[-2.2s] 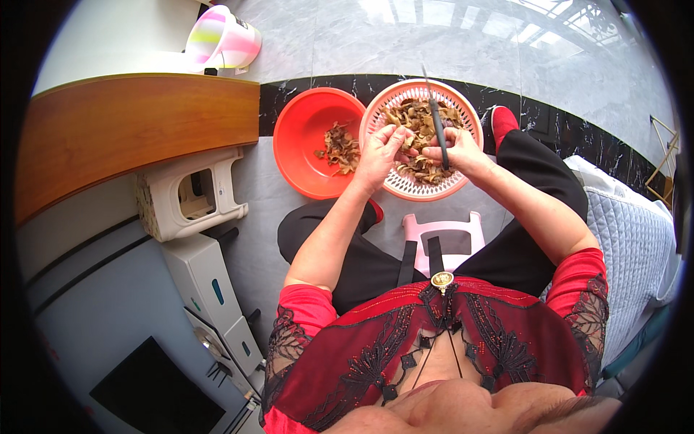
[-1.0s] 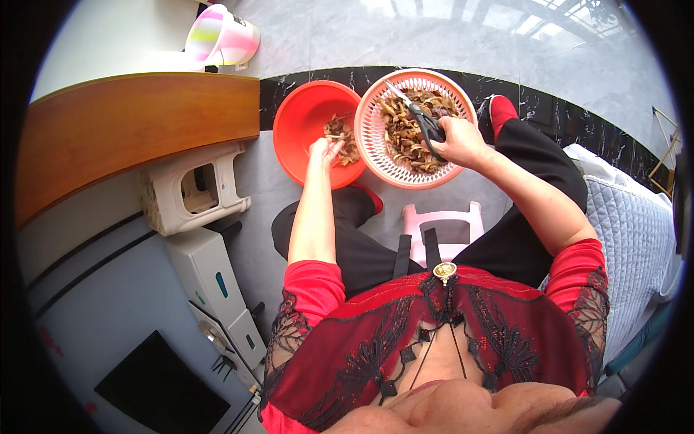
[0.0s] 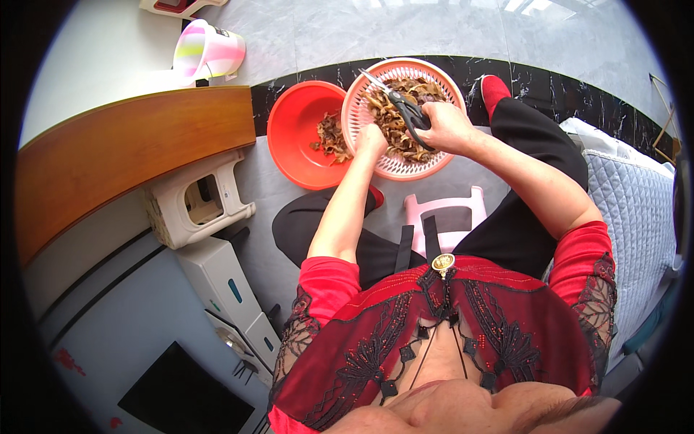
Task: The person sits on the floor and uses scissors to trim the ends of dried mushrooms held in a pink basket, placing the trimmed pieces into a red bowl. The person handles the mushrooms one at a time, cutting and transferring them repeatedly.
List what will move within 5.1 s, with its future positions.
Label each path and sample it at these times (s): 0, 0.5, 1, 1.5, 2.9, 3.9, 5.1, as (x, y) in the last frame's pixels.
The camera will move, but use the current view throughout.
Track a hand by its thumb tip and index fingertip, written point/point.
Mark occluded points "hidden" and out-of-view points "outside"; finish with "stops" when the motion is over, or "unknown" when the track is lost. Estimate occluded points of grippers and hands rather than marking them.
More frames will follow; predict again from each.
black-handled scissors: (395, 97) (394, 101) (394, 96) (395, 97) (394, 124) (399, 107) (398, 107)
thin dried mushroom: hidden hidden (380, 135) (390, 134) (358, 103) (349, 109) (364, 112)
left hand: (379, 137)/(376, 129) (384, 141)/(382, 137) (377, 135)/(382, 125) (385, 136)/(388, 123) (367, 119)/(358, 97) (342, 113)/(351, 109) (355, 113)/(369, 111)
right hand: (410, 129)/(428, 127) (408, 134)/(428, 129) (408, 132)/(425, 129) (408, 135)/(422, 132) (410, 157)/(436, 143) (407, 133)/(428, 137) (409, 133)/(425, 137)

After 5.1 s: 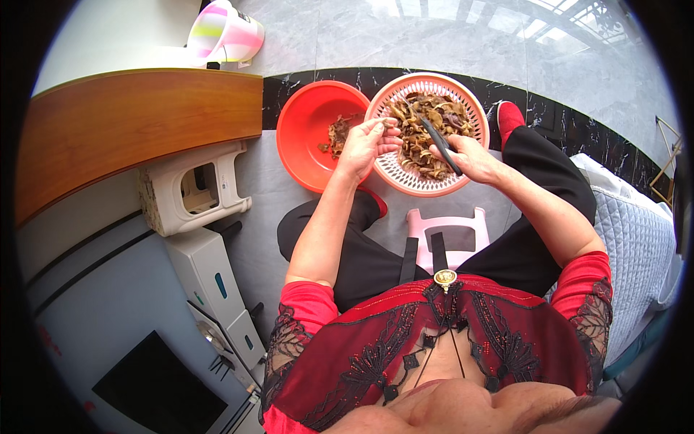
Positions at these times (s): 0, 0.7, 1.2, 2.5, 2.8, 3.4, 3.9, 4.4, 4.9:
black-handled scissors: (424, 122) (422, 127) (419, 136) (417, 140) (422, 129) (427, 116) (427, 106) (423, 113) (423, 115)
thin dried mushroom: (389, 122) (389, 121) (375, 118) (378, 123) (379, 120) (337, 140) hidden hidden hidden
left hand: (381, 121)/(394, 122) (381, 122)/(391, 120) (368, 116)/(377, 117) (372, 117)/(378, 120) (372, 118)/(380, 118) (336, 134)/(331, 130) (393, 151)/(395, 148) (398, 156)/(397, 152) (399, 158)/(399, 147)
right hand: (433, 150)/(445, 155) (430, 156)/(448, 158) (433, 165)/(454, 153) (432, 167)/(453, 154) (435, 160)/(455, 150) (438, 146)/(458, 138) (436, 139)/(457, 135) (437, 144)/(455, 143) (435, 146)/(455, 144)

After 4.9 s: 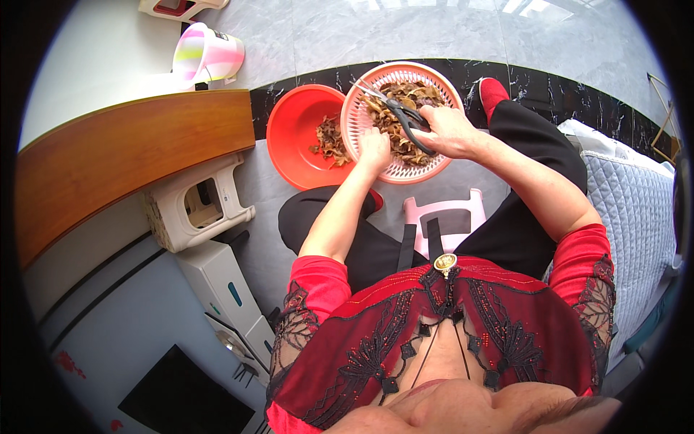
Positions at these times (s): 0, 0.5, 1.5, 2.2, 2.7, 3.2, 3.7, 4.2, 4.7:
black-handled scissors: (391, 104) (391, 105) (395, 107) (401, 103) (402, 101) (407, 80) (406, 76) (410, 75) (413, 72)
broad-capped dried mushroom: hidden hidden hidden (380, 123) (371, 123) (388, 123) (399, 116) (392, 116) (393, 128)
left hand: (385, 149)/(383, 139) (392, 153)/(390, 148) (374, 142)/(375, 139) (370, 113)/(383, 113) (361, 113)/(377, 110) (378, 116)/(384, 112) (394, 121)/(396, 117) (381, 116)/(381, 108) (386, 122)/(394, 119)
right hand: (406, 133)/(430, 128) (405, 134)/(431, 128) (412, 134)/(432, 130) (411, 126)/(432, 129) (410, 123)/(422, 138) (403, 131)/(408, 120) (401, 128)/(409, 114) (406, 123)/(414, 110) (404, 116)/(409, 112)

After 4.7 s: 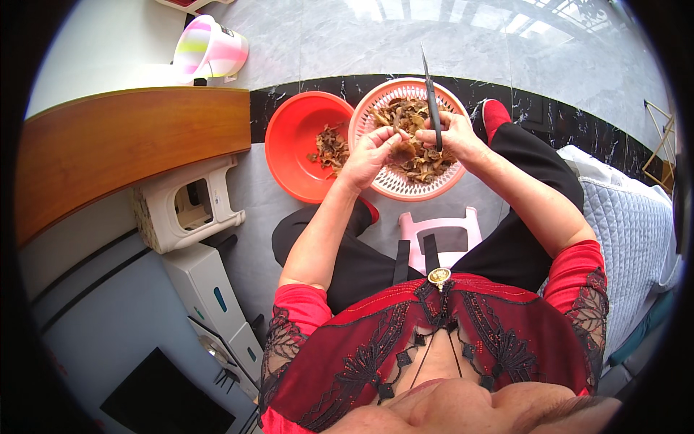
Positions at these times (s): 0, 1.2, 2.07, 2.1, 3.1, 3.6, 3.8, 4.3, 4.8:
black-handled scissors: (430, 91) (420, 100) (407, 136) (408, 136) hidden hidden hidden hidden (411, 144)
broad-capped dried mushroom: (404, 144) (385, 148) (384, 138) (385, 138) (402, 134) (406, 135) (407, 135) (408, 134) (405, 127)
left hand: (399, 138)/(407, 136) (383, 145)/(392, 141) (377, 132)/(384, 129) (380, 132)/(386, 130) (398, 141)/(399, 136) (403, 145)/(399, 141) (405, 146)/(400, 143) (405, 140)/(404, 140) (391, 129)/(394, 125)
right hand: (419, 134)/(421, 129) (425, 140)/(433, 136) (438, 150)/(437, 138) (439, 148)/(438, 138) (407, 143)/(408, 143) (410, 145)/(411, 140) (411, 145)/(413, 140) (415, 140)/(413, 140) (424, 119)/(425, 117)

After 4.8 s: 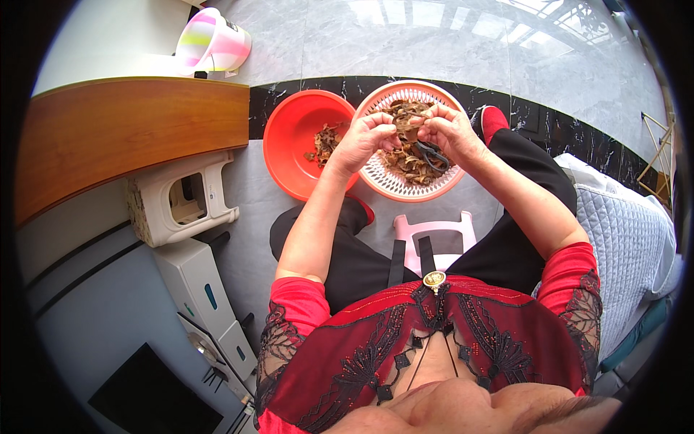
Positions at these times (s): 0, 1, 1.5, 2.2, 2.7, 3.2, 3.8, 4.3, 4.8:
black-handled scissors: (418, 144) (418, 144) (418, 144) (418, 144) (411, 137) (411, 137) (412, 111) (426, 84) (421, 84)
broad-capped dried mushroom: (407, 128) (406, 127) (370, 109) (409, 132) (320, 131) hidden hidden hidden hidden
left hand: (393, 129)/(396, 126) (396, 125)/(405, 122) (370, 111)/(374, 113) (401, 133)/(407, 122) (317, 130)/(317, 128) (380, 143)/(380, 139) (393, 150)/(389, 146) (407, 148)/(413, 132) (406, 145)/(408, 133)
right hand: (426, 121)/(427, 119) (415, 128)/(415, 121) (433, 115)/(431, 107) (421, 126)/(416, 117) (432, 156)/(432, 143) (443, 160)/(438, 144) (425, 150)/(435, 138) (421, 130)/(424, 120) (420, 125)/(428, 124)

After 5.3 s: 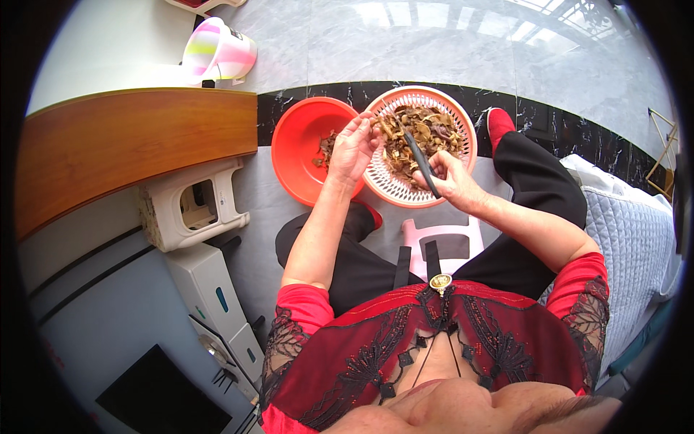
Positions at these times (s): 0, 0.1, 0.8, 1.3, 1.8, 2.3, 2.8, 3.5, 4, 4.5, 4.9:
black-handled scissors: (408, 137) (408, 144) (403, 148) (413, 164) (412, 144) (404, 143) (414, 120) (417, 117) (411, 117) (416, 135) (413, 149)
long-stemmed dried mushroom: (383, 124) (381, 122) (386, 125) (392, 138) (380, 131) (361, 133) hidden hidden hidden hidden hidden
small tan dried mushroom: hidden hidden hidden hidden hidden hidden hidden hidden (415, 152) (386, 135) (383, 133)
left hand: (364, 123)/(368, 115) (359, 120)/(363, 113) (373, 123)/(375, 117) (384, 133)/(386, 129) (372, 131)/(372, 126) (354, 133)/(356, 125) (332, 135)/(331, 129) (395, 165)/(393, 159) (409, 151)/(412, 149) (379, 138)/(385, 133) (376, 140)/(384, 133)
right hand: (415, 178)/(429, 174) (415, 186)/(429, 183) (414, 190)/(425, 185) (416, 187)/(430, 197) (418, 167)/(426, 176) (416, 165)/(424, 174) (422, 146)/(429, 154) (419, 153)/(433, 152) (415, 156)/(425, 154) (433, 182)/(451, 160) (435, 192)/(450, 159)

